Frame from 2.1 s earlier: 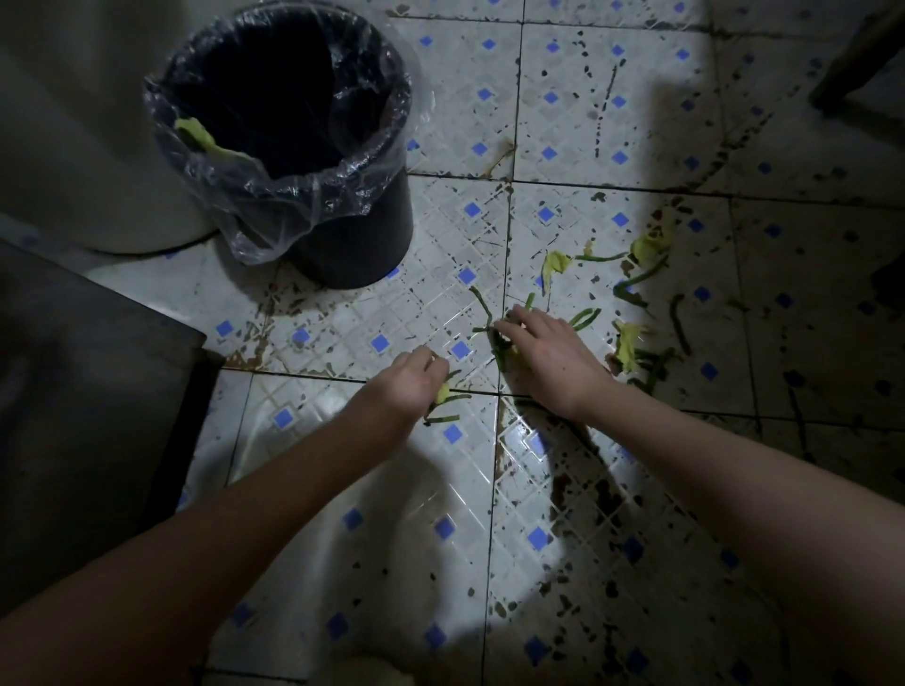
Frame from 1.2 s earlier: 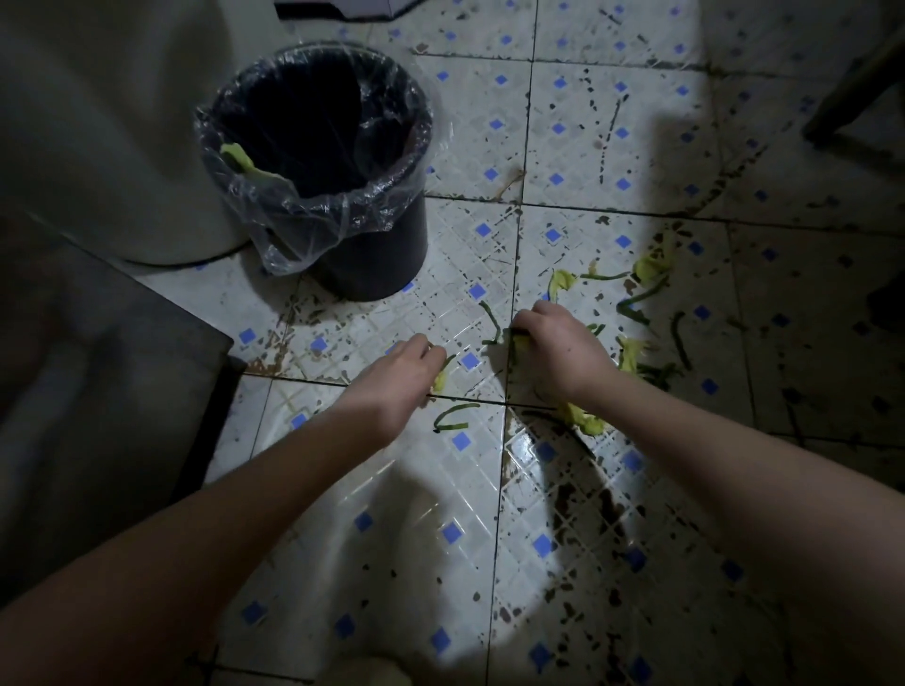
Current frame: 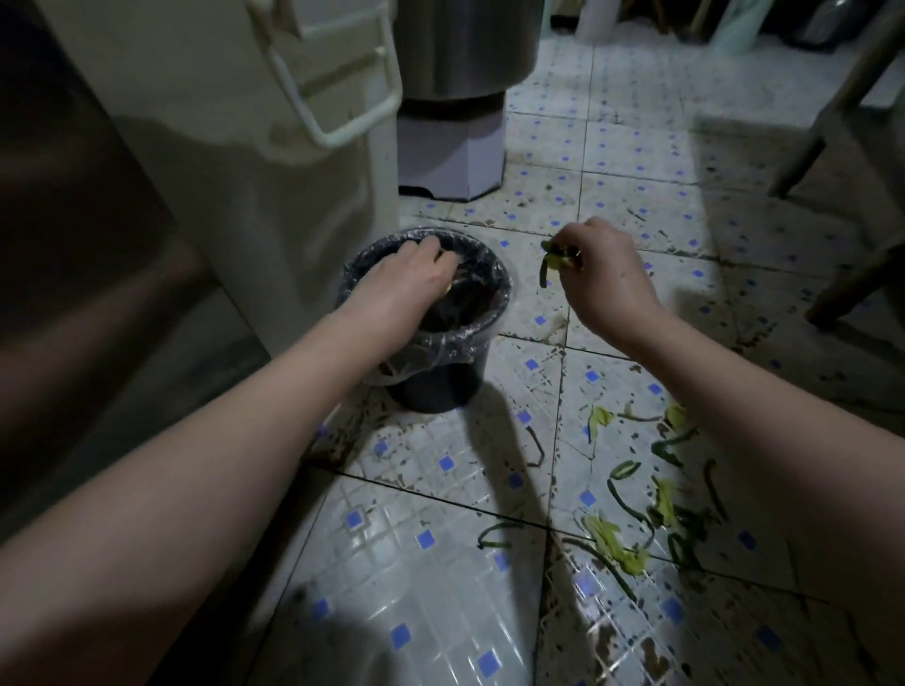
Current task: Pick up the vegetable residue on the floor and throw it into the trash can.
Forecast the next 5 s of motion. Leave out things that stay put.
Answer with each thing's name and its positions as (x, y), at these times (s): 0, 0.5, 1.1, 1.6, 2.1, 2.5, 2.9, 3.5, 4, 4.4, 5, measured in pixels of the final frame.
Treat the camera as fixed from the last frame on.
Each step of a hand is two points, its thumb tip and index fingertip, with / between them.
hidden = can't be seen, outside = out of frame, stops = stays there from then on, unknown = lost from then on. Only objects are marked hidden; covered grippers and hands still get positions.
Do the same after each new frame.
clump of green vegetable scraps: (556, 259) (459, 256) hidden hidden hidden hidden hidden hidden hidden hidden hidden
hooked green strip: (493, 533) (493, 533) (493, 533) (493, 533) (493, 533) (513, 525) (530, 501) (537, 464) (540, 472) (539, 480) (538, 433)
thin bent green strip: (537, 446) (537, 446) (537, 446) (537, 446) (537, 446) (537, 446) (537, 446) (539, 459) (542, 468) (542, 473) (539, 430)
long yellow-green leaf scrap: (612, 545) (612, 545) (612, 545) (612, 545) (612, 545) (612, 545) (612, 545) (612, 545) (604, 529) (597, 524) (612, 459)
left hand: (401, 286)/(442, 259) (360, 299)/(401, 263) (391, 316)/(430, 279) (479, 409)/(518, 389) (485, 531)/(488, 508) (480, 528)/(496, 515) (496, 484)/(525, 468) (511, 454)/(537, 442) (508, 454)/(528, 441) (510, 463)/(528, 448) (493, 423)/(521, 406)
right hand: (575, 257)/(551, 246) (474, 258)/(457, 246) (511, 295)/(491, 278) (595, 388)/(571, 362) (604, 486)/(583, 459) (611, 500)/(591, 492) (611, 503)/(603, 505) (628, 516)/(611, 507) (596, 562)/(597, 513) (626, 553)/(591, 520) (637, 468)/(607, 447)

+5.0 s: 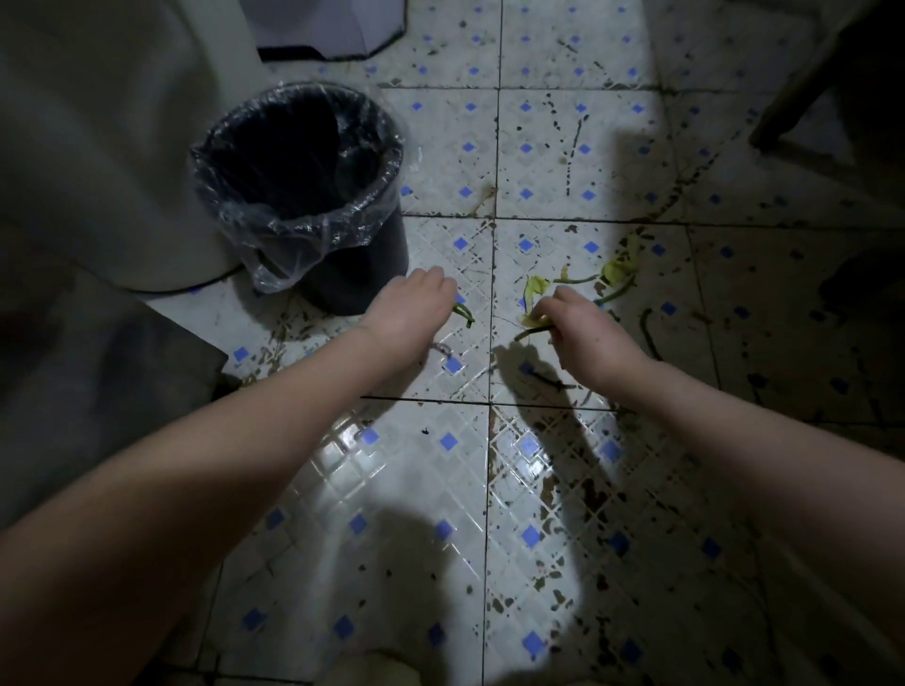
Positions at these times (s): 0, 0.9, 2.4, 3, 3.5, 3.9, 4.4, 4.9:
long yellow-green leaf scrap: (537, 324) (372, 113) hidden hidden hidden hidden hidden hidden
small yellow leaf scrap: (534, 287) (534, 287) (534, 287) (534, 287) (549, 287) (560, 287) (574, 287) (569, 280)
V-shaped dark green strip: (612, 294) (612, 294) (612, 294) (612, 294) (612, 294) (612, 294) (612, 294) (598, 306)
left hand: (412, 310)/(440, 287) (221, 203)/(261, 155) (442, 270)/(479, 231) (503, 293)/(532, 269) (519, 291)/(548, 269) (526, 284)/(551, 275) (557, 282)/(572, 276) (542, 274)/(563, 270)
right hand: (565, 328)/(534, 313) (414, 125)/(385, 113) (609, 307)/(578, 284) (641, 341)/(627, 330) (642, 313)/(630, 306) (642, 312)/(631, 308) (661, 311)/(644, 297) (611, 304)/(606, 255)

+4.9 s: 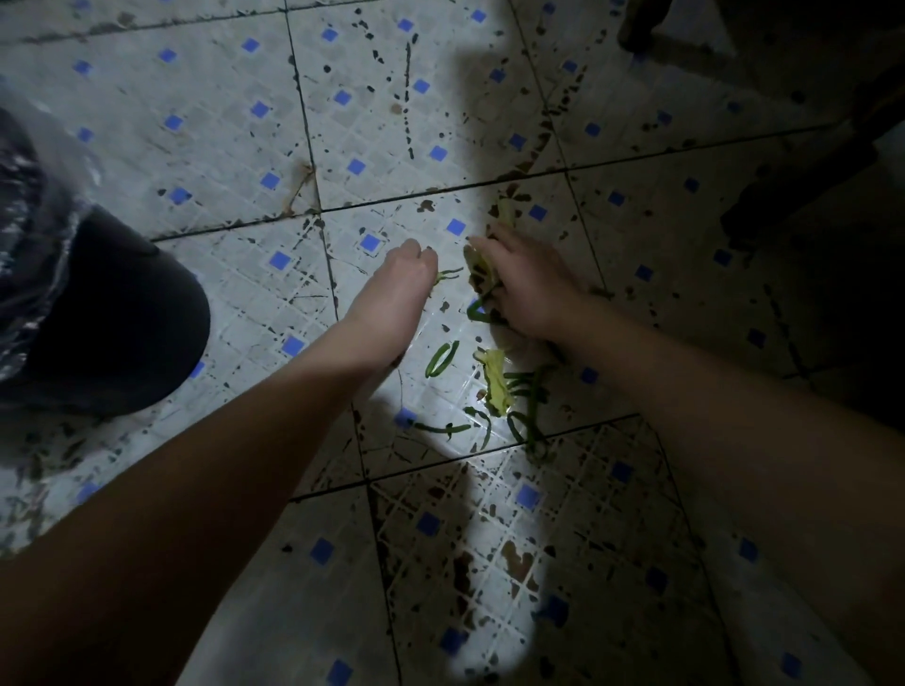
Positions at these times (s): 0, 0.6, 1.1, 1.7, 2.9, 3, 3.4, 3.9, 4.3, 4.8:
small yellow leaf scrap: (436, 280) (383, 286) (290, 247) outside hidden hidden hidden hidden hidden hidden
thin green stem with yellow tip: (448, 273) (399, 274) (310, 236) outside hidden hidden hidden hidden hidden hidden
crumpled yellow leaf scrap: (479, 266) (475, 262) (348, 228) outside hidden hidden hidden hidden hidden hidden
V-shaped dark green strip: (479, 306) (463, 291) (434, 240) outside hidden hidden hidden hidden hidden hidden
green pepper loop: (441, 359) (441, 359) (441, 359) (441, 359) (441, 359) (441, 359) (441, 359) (441, 359) (449, 354) (466, 374)
left hand: (396, 284)/(422, 272) (352, 291)/(372, 279) (235, 272)/(267, 251) outside outside (19, 323)/(40, 232) (274, 372)/(297, 311) (404, 374)/(411, 344) (440, 372)/(435, 351) (418, 372)/(457, 349)
right hand: (495, 300)/(475, 237) (506, 287)/(493, 278) (501, 259)/(459, 245) (13, 115)/outside (292, 292)/(264, 240) (355, 318)/(326, 263) (493, 382)/(462, 333) (562, 395)/(540, 351) (536, 405)/(521, 346) (531, 397)/(515, 379)

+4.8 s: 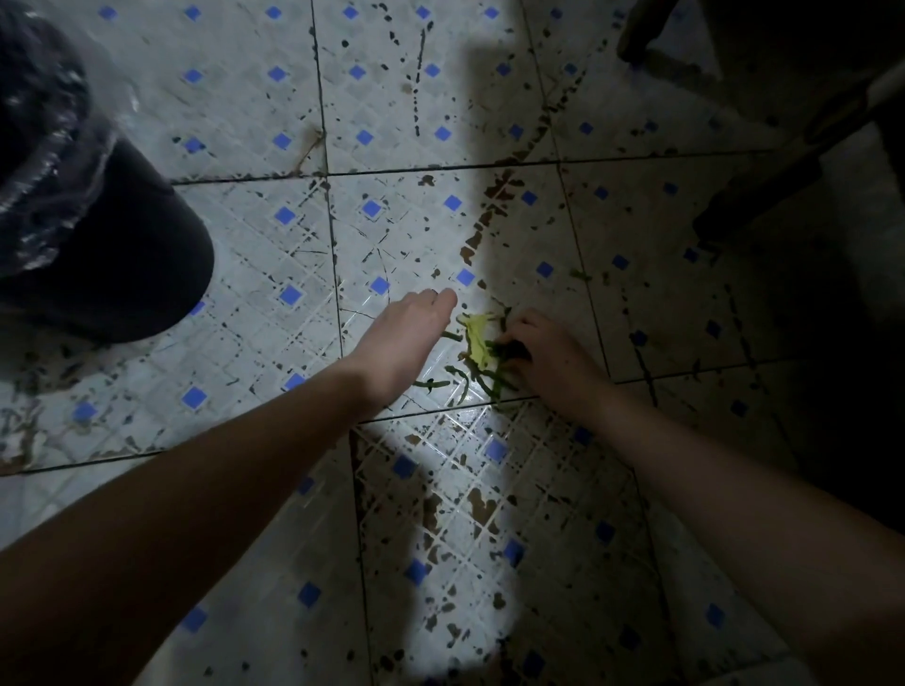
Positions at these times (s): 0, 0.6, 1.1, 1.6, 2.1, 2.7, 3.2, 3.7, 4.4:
ragged yellow leaf scrap: (477, 339) (477, 339) (477, 339) (473, 359) (454, 355) (355, 298) outside outside hidden
bunch of dark green strips: (495, 366) (496, 370) (526, 373) (534, 374) (543, 371) (480, 327) (282, 170) outside hidden
left hand: (406, 327)/(444, 310) (406, 331)/(449, 309) (413, 337)/(454, 308) (430, 351)/(487, 318) (411, 337)/(435, 333) (300, 299)/(329, 279) outside outside outside
right hand: (507, 362)/(495, 345) (528, 360)/(523, 361) (555, 374)/(551, 367) (565, 377)/(559, 369) (570, 375)/(559, 366) (531, 321)/(520, 304) (340, 161)/(331, 143) (47, 58)/(34, 34) (116, 134)/(109, 99)

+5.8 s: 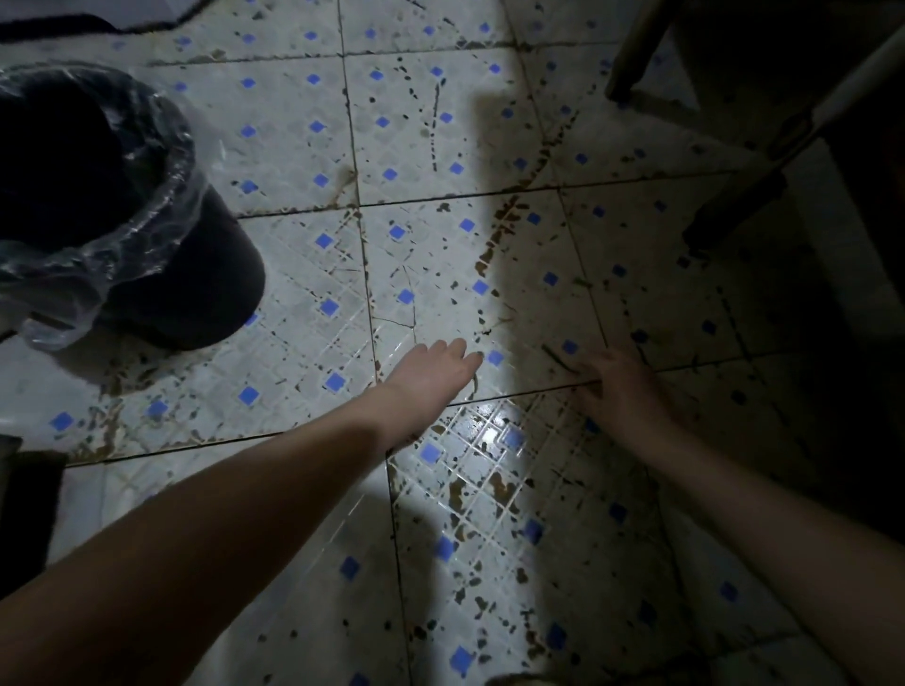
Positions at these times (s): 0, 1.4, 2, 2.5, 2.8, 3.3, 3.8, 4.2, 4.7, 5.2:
curved dark green strip: (560, 359) (580, 293) (569, 293) (497, 312) (514, 314) (498, 320) hidden hidden hidden hidden
slender green stem scraps: (472, 383) (477, 324) (466, 319) (432, 319) (419, 326) (412, 330) (405, 354) (392, 380) (386, 395) (382, 381)
left hand: (440, 378)/(475, 350) (441, 326)/(468, 306) (424, 326)/(464, 299) (399, 322)/(429, 299) (387, 332)/(415, 310) (375, 335)/(410, 312) (369, 349)/(387, 348) (356, 380)/(382, 372) (369, 389)/(376, 386) (337, 379)/(359, 387)
right hand: (577, 383)/(573, 360) (598, 307)/(586, 295) (575, 291)/(563, 286) (496, 315)/(493, 311) (502, 325)/(512, 300) (500, 324)/(489, 320) (500, 341)/(491, 333) (507, 365)/(507, 371) (527, 381)/(519, 385) (541, 380)/(523, 370)

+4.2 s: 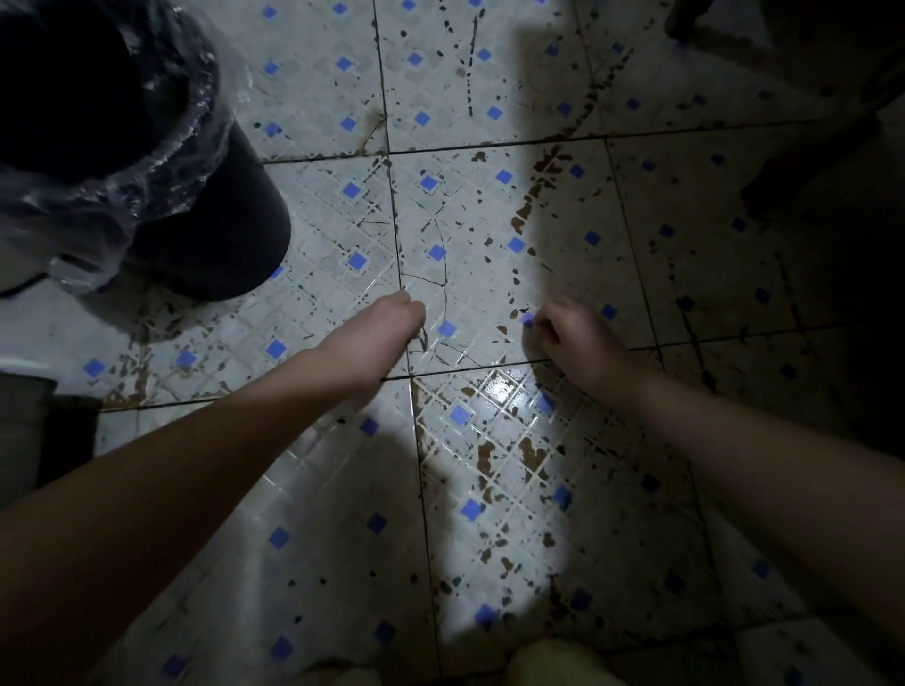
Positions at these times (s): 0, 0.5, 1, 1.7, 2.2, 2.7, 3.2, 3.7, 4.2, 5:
curved dark green strip: hidden hidden hidden hidden hidden hidden hidden (490, 314) (371, 200) (113, 52)
left hand: (386, 338)/(412, 331) (400, 347)/(406, 344) (369, 334)/(392, 343) (394, 380)/(416, 372) (410, 336)/(418, 329) (450, 390)/(451, 402) (445, 384)/(471, 383) (374, 334)/(392, 327) (184, 237)/(224, 219) outside/(22, 125)
right hand: (543, 328)/(543, 334) (565, 345)/(556, 349) (582, 344)/(563, 333) (569, 407)/(574, 412) (561, 368)/(548, 373) (551, 369)/(533, 362) (559, 377)/(556, 385) (493, 317)/(473, 302) (367, 193)/(346, 186) (99, 45)/(73, 23)

